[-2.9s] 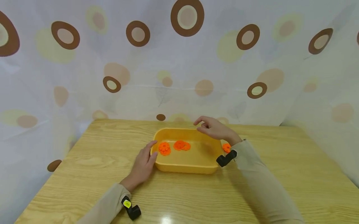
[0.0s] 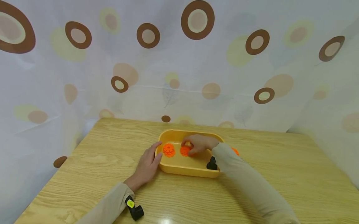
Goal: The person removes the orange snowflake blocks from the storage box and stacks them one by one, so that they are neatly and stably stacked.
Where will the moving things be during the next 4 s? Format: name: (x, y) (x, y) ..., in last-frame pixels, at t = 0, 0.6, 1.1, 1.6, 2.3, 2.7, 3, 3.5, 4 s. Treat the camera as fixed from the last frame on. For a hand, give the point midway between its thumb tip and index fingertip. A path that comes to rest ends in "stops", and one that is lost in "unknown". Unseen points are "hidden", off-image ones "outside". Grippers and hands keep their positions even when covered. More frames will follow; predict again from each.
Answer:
orange snowflake block: (185, 150) (185, 149) (188, 145) (192, 142) (198, 139) (210, 136) (218, 133) (228, 135) (233, 140)
right hand: (189, 149) (190, 148) (192, 145) (196, 141) (203, 138) (213, 136) (220, 134) (229, 136) (235, 141)

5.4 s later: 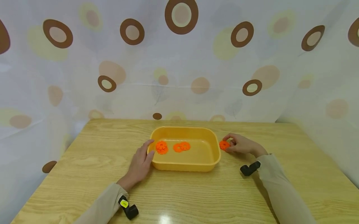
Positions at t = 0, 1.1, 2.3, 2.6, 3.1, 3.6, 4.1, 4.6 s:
right hand: (227, 145) (213, 128) (188, 135) (185, 137) (188, 140) (188, 143) stops

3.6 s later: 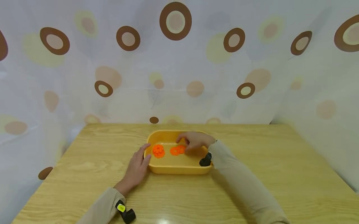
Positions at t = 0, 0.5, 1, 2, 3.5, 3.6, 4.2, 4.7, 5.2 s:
orange snowflake block: (181, 149) (181, 149) (181, 149) (184, 150) (184, 134) (185, 134) (199, 132) (210, 133) (218, 135)
right hand: (185, 146) (184, 148) (184, 147) (188, 150) (191, 131) (192, 130) (206, 130) (217, 132) (225, 134)

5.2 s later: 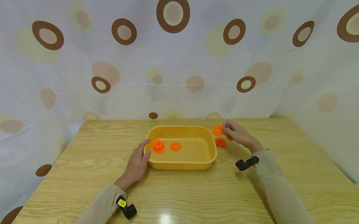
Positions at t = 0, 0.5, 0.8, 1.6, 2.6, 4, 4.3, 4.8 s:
orange snowflake block: (218, 131) (220, 137) stops
right hand: (225, 129) (227, 136) (226, 138) (226, 138) (216, 126) (179, 126) (177, 128) (177, 131)

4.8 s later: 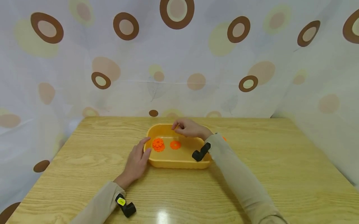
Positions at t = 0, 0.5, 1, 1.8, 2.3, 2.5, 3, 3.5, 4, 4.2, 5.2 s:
orange snowflake block: (175, 145) (175, 145) (175, 145) (175, 145) (174, 146) (173, 146) (173, 144) (173, 142) (171, 142) (170, 140) (188, 134)
right hand: (178, 129) (177, 136) (178, 141) (180, 143) (179, 144) (179, 145) (180, 143) (179, 140) (178, 140) (177, 139) (195, 131)

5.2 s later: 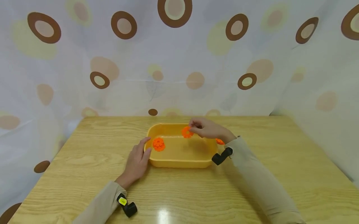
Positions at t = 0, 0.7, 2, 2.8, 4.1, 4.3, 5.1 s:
orange snowflake block: (187, 133) (218, 123) (221, 136) (220, 138) (220, 139) (220, 139) hidden
right hand: (194, 129) (223, 123) (226, 136) (226, 134) (204, 127) (198, 126) (181, 127)

